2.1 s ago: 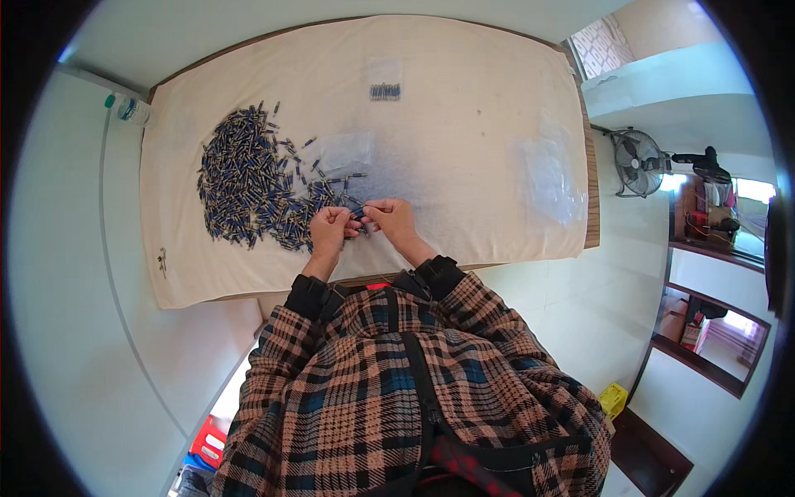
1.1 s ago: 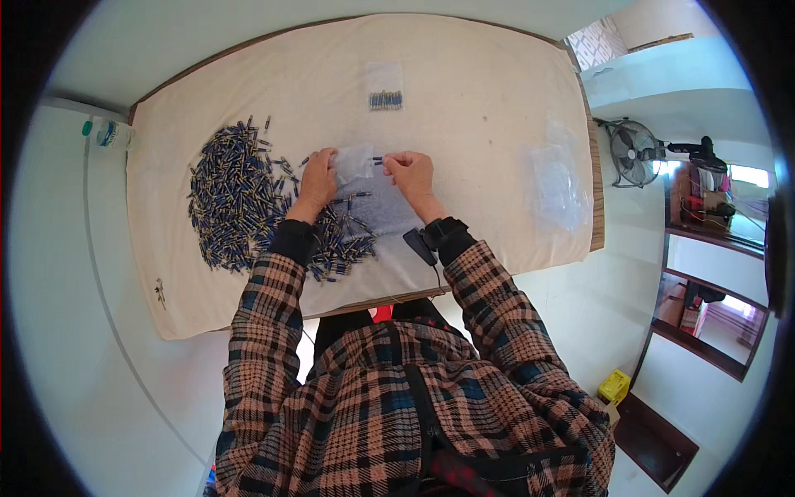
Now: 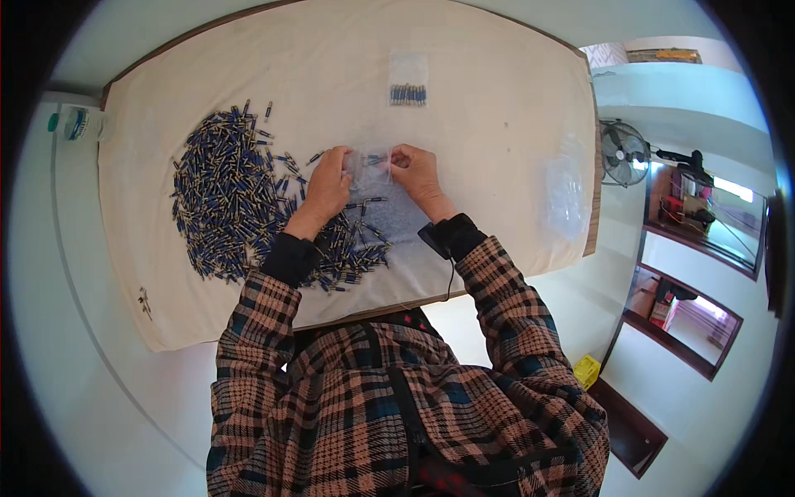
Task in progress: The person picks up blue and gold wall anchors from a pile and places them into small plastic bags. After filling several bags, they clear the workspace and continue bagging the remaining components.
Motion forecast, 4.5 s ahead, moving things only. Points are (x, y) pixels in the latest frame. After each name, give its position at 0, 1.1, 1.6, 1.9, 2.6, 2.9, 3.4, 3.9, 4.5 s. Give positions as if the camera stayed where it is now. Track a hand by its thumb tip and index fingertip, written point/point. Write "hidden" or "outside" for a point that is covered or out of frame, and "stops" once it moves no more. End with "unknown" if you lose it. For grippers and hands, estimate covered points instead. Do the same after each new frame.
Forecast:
left hand: (348, 177)/(349, 151) (346, 281)/(351, 267) (364, 340)/(368, 336) (352, 354)/(358, 345) (314, 349)/(318, 346) (310, 360)/(314, 357) (327, 363)/(332, 359) (337, 367)/(341, 364) (341, 335)/(344, 331)
right hand: (381, 163)/(389, 160) (403, 246)/(402, 241) (443, 252)/(443, 248) (452, 252)/(454, 239) (453, 250)/(453, 235) (456, 246)/(458, 230) (456, 246)/(464, 226) (462, 246)/(469, 225) (455, 250)/(457, 232)

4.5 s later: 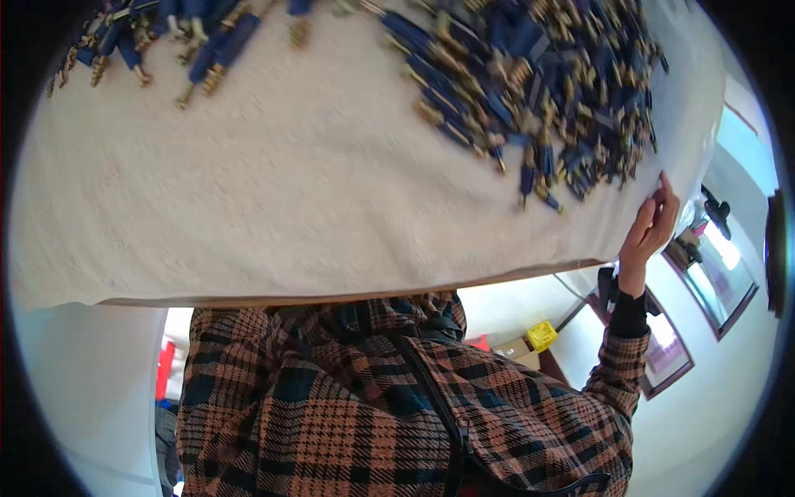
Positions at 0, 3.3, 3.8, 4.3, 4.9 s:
right hand: (656, 199)/(663, 175) (647, 167)/(659, 155) (651, 159)/(662, 145) (650, 170)/(661, 154) (647, 174)/(659, 158)

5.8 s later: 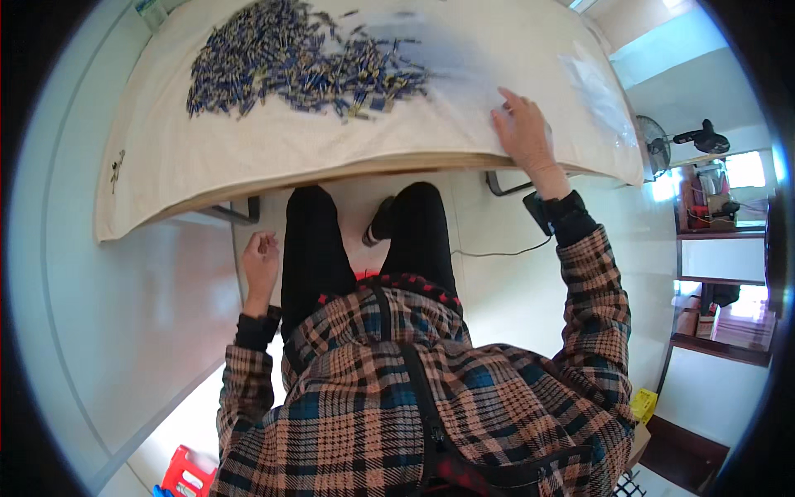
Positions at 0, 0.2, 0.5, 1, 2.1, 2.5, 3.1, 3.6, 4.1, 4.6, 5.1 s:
pair of blue and gold wall anchors: hidden hidden hidden (348, 81) (378, 74) (375, 76) (364, 75) (372, 66) (385, 70) (384, 85) (397, 79)
left hand: (275, 240)/(278, 236) (300, 225)/(302, 219) (336, 126)/(336, 103) (347, 96)/(348, 75) (375, 79)/(373, 81) (369, 78)/(367, 81) (355, 69)/(352, 74) (371, 68)/(373, 71) (379, 70)/(381, 72) (379, 81)/(381, 81) (377, 73)/(382, 70)
right hand: (498, 115)/(501, 96) (475, 117)/(478, 97) (413, 106)/(418, 80) (349, 97)/(351, 72) (383, 81)/(382, 73) (383, 85)/(380, 82) (377, 80)/(378, 79) (379, 66)/(374, 65) (390, 73)/(380, 75) (394, 84)/(386, 81) (415, 79)/(410, 72)

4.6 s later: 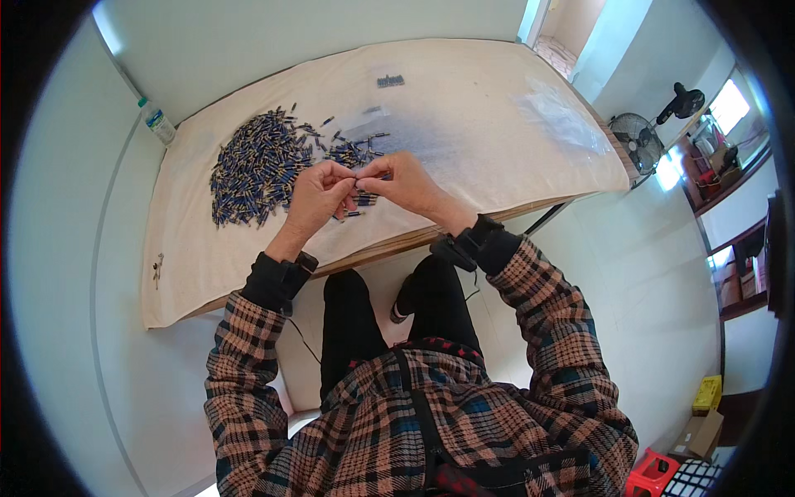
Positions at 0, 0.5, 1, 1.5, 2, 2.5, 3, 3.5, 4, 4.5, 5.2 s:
pair of blue and gold wall anchors: (356, 180) (364, 173) (368, 176) (380, 168) (401, 108) (375, 115) (377, 123) hidden hidden hidden hidden
pair of blue and gold wall anchors: hidden hidden hidden hidden hidden hidden hidden hidden (326, 181) (376, 164) (342, 171)
left hand: (351, 178)/(354, 177) (347, 172)/(352, 168) (361, 182)/(361, 182) (369, 174)/(368, 171) (355, 132)/(356, 116) (353, 130)/(356, 124) (354, 136)/(358, 135) (337, 168)/(337, 154) (316, 193)/(318, 179) (313, 195)/(313, 184) (337, 173)/(338, 173)
right hand: (364, 177)/(358, 176) (378, 169)/(374, 164) (379, 173)/(375, 169) (395, 165)/(392, 164) (409, 104)/(409, 107) (384, 114)/(385, 116) (381, 120)/(385, 119) (375, 150)/(379, 143) (340, 189)/(335, 179) (376, 176)/(373, 170) (343, 176)/(343, 181)

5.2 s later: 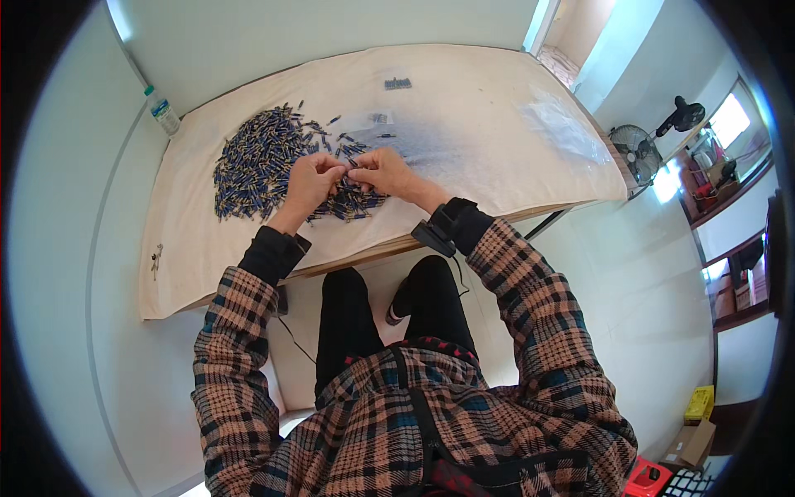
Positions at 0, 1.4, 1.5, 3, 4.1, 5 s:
pair of blue and gold wall anchors: (349, 168) (351, 152) (353, 152) (394, 122) (384, 126) (387, 126)
left hand: (344, 170)/(345, 170) (344, 152)/(344, 155) (345, 153)/(345, 156) (365, 138)/(363, 127) (365, 134)/(362, 124) (377, 122)/(366, 123)
right hand: (351, 173)/(350, 178) (357, 154)/(355, 149) (360, 153)/(358, 148) (398, 119)/(398, 122) (390, 125)/(390, 127) (390, 123)/(391, 123)

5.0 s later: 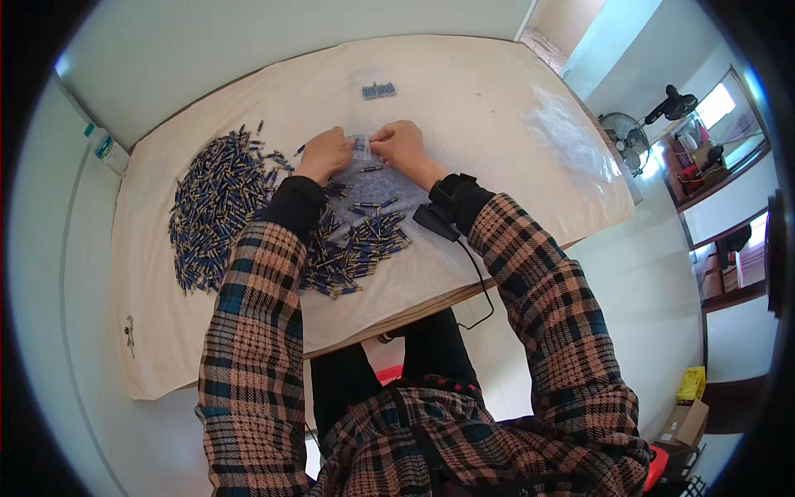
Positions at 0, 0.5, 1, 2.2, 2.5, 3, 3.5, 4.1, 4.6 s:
pair of blue and gold wall anchors: hidden hidden hidden (282, 221) (279, 230) (283, 227) (317, 216) (329, 222) (378, 182)
left hand: (352, 142)/(339, 143) (328, 150)/(328, 142) (321, 196)/(335, 180) (277, 230)/(282, 219) (275, 233)/(274, 221) (281, 233)/(275, 228) (322, 221)/(315, 229) (323, 214)/(329, 222) (343, 193)/(341, 185)
right hand: (368, 144)/(369, 143) (385, 148)/(385, 147) (371, 176)/(368, 171) (294, 234)/(296, 232) (293, 252)/(292, 244) (326, 251)/(324, 236) (326, 216)/(318, 210) (339, 226)/(335, 217) (389, 186)/(387, 183)

